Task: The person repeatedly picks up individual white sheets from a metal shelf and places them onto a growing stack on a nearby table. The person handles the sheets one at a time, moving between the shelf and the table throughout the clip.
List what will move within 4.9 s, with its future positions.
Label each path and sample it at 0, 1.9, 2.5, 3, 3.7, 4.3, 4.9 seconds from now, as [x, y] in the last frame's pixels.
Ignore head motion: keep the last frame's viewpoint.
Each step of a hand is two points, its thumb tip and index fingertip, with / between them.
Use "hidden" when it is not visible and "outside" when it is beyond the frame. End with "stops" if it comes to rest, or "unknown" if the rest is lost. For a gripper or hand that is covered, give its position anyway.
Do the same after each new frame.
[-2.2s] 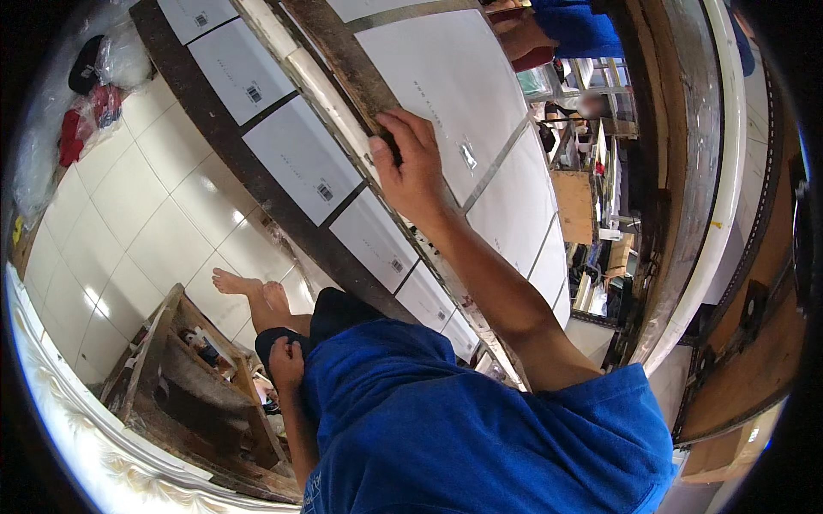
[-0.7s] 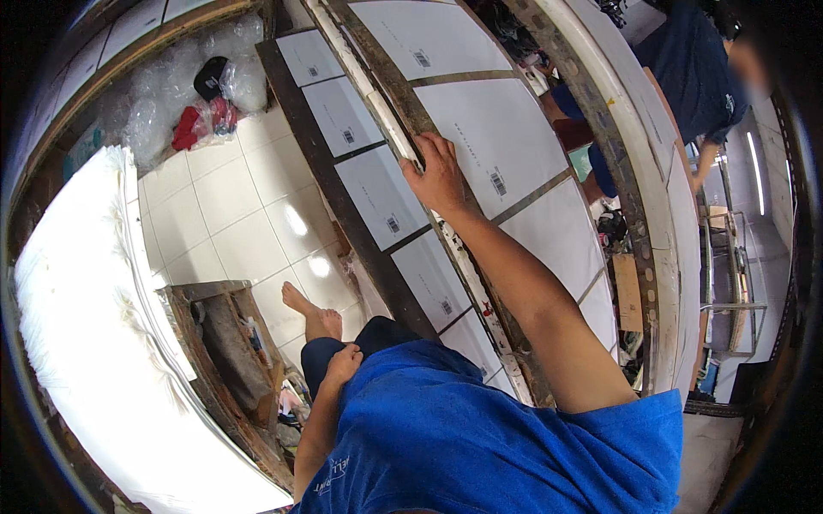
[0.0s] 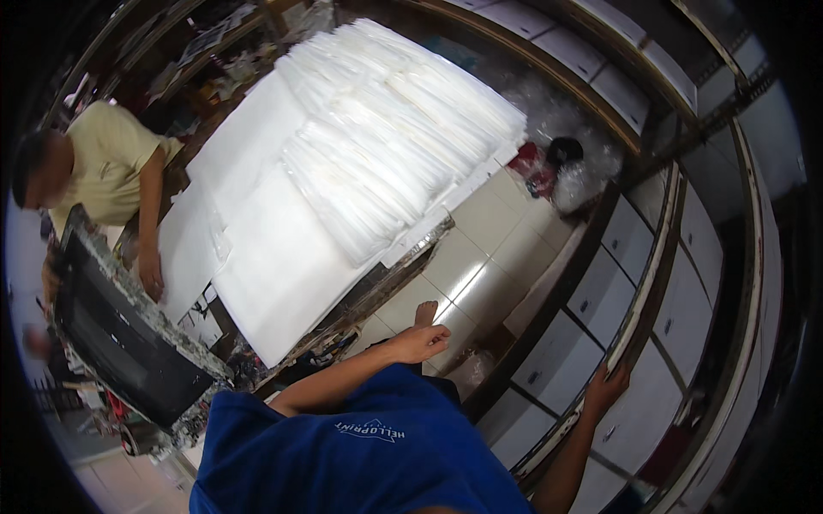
left hand: [446, 345]/[446, 336] [498, 270]/[502, 263] [516, 255]/[518, 246] [506, 223]/[508, 213] [739, 224]/[783, 250] [765, 231]/[794, 241] [763, 217]/[798, 226]
right hand: [606, 366]/[625, 361] [593, 368]/[617, 364] [598, 374]/[620, 365] [600, 346]/[624, 344] [608, 362]/[628, 356] [604, 367]/[626, 358] [604, 369]/[626, 362]

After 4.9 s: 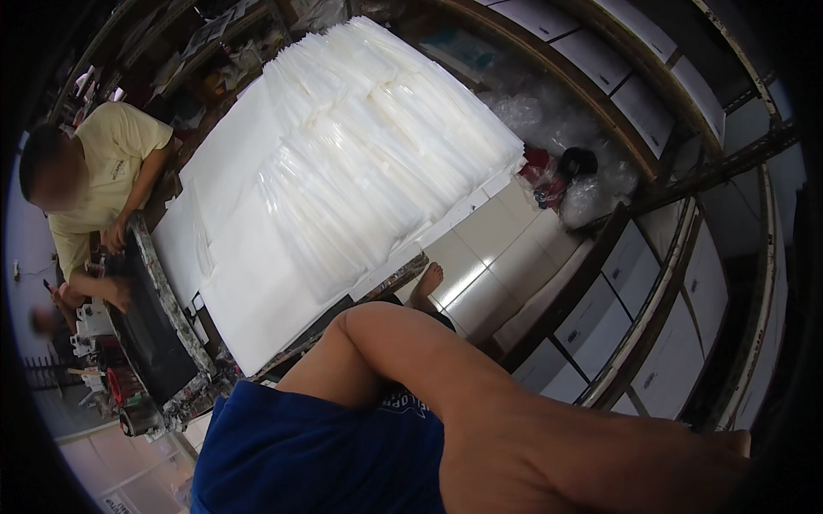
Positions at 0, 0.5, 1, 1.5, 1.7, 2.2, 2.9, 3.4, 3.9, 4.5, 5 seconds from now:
right hand: [568, 417]/[593, 414] [563, 421]/[589, 417] [559, 420]/[584, 416] [554, 416]/[580, 413] [554, 414]/[578, 411] [554, 413]/[579, 411] [557, 410]/[582, 407] [557, 409]/[581, 407] [555, 407]/[577, 404] [559, 414]/[582, 412] [561, 414]/[585, 411]

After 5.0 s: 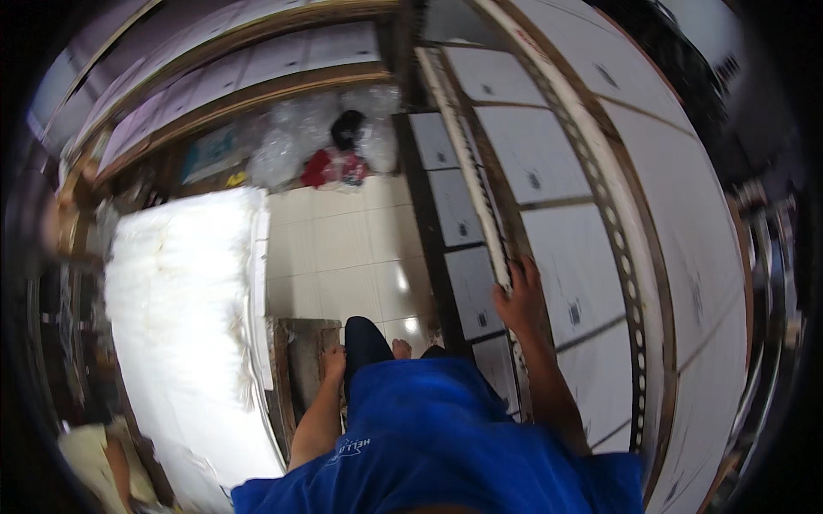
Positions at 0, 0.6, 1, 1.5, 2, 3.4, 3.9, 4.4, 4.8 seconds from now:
left hand: [341, 347]/[344, 350] [353, 357]/[353, 359] [355, 350]/[356, 352] [344, 355]/[345, 357] [345, 359]/[346, 361] [342, 357]/[343, 358] [340, 357]/[343, 360] [338, 359]/[342, 365] [336, 362]/[339, 367]
right hand: [500, 287]/[514, 263] [508, 283]/[519, 256] [509, 282]/[518, 256] [502, 287]/[515, 262] [500, 289]/[514, 265] [499, 288]/[513, 264] [515, 275]/[530, 253] [558, 246]/[576, 236] [558, 250]/[574, 239]

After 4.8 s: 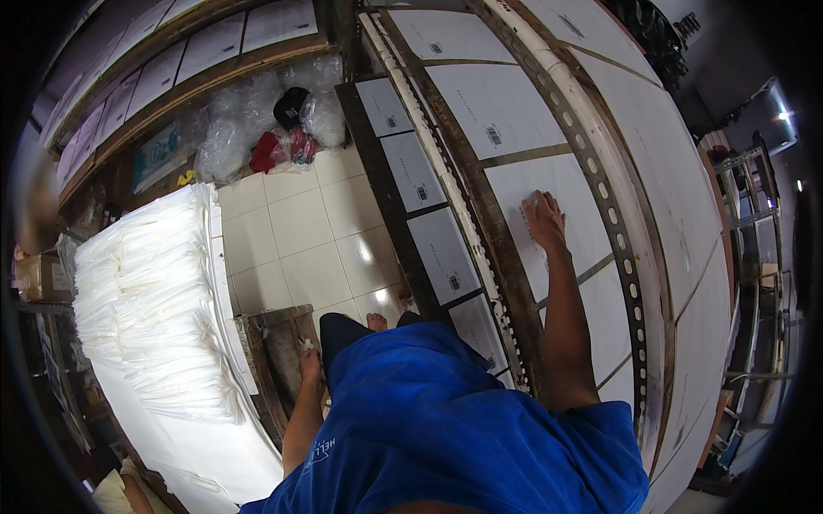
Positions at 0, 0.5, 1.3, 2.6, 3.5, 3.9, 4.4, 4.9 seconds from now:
left hand: [315, 348]/[319, 353] [314, 352]/[319, 355] [316, 351]/[320, 353] [323, 346]/[326, 348] [315, 338]/[322, 349] [308, 284]/[309, 288] [311, 235]/[311, 236] [309, 214]/[310, 218]
right hand: [525, 204]/[540, 192] [525, 205]/[539, 191] [524, 204]/[539, 191] [492, 166]/[495, 162] [434, 189]/[437, 174] [433, 195]/[435, 179] stops

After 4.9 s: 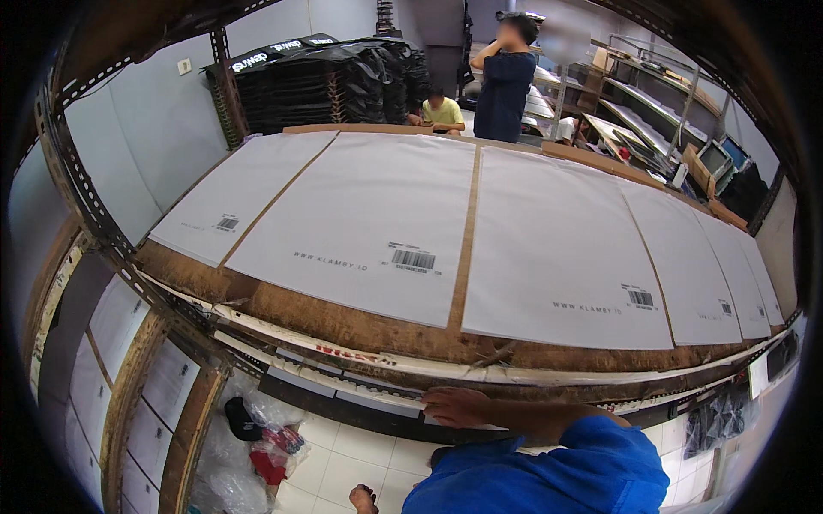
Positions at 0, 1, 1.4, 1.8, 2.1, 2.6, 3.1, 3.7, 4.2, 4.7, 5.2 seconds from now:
white sheet with barcode: hidden hidden hidden hidden hidden hidden outside [381, 337] [413, 297] [410, 296] [382, 313]
left hand: [363, 486]/[367, 487] [374, 482]/[380, 482] outside unknown
right hand: [436, 420]/[426, 412] [436, 421]/[426, 415] [436, 393]/[426, 389] [424, 394]/[413, 392] [442, 391]/[429, 387] [408, 492]/[381, 477] outside [415, 252]/[409, 255] [425, 217]/[424, 219] [420, 219]/[419, 221] [375, 248]/[374, 247]

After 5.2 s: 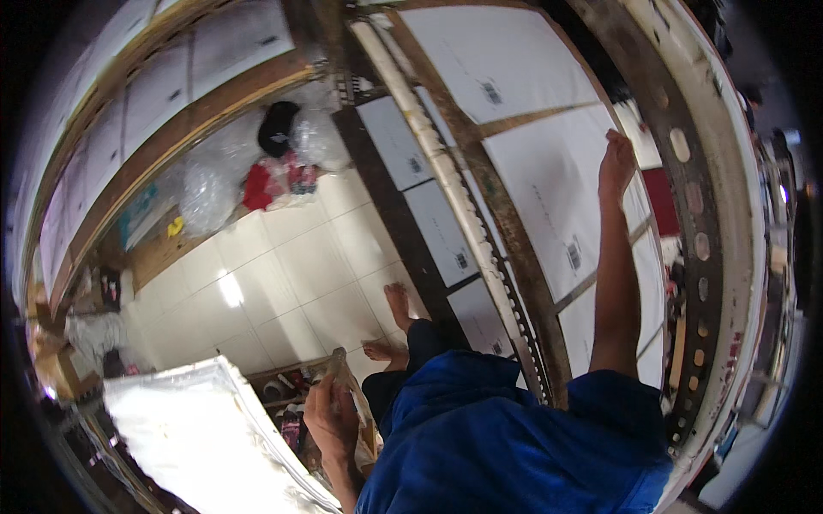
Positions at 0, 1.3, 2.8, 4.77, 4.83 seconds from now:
white sheet with barcode: hidden outside [216, 310] [546, 85] [511, 74]
left hand: [340, 390]/[332, 376] outside [197, 398]/[181, 382] [265, 304]/[258, 289] [264, 310]/[255, 300]
right hand: [612, 140]/[610, 137] [289, 269]/[288, 267] [269, 219]/[247, 220] [593, 55]/[592, 48] [553, 44]/[554, 38]

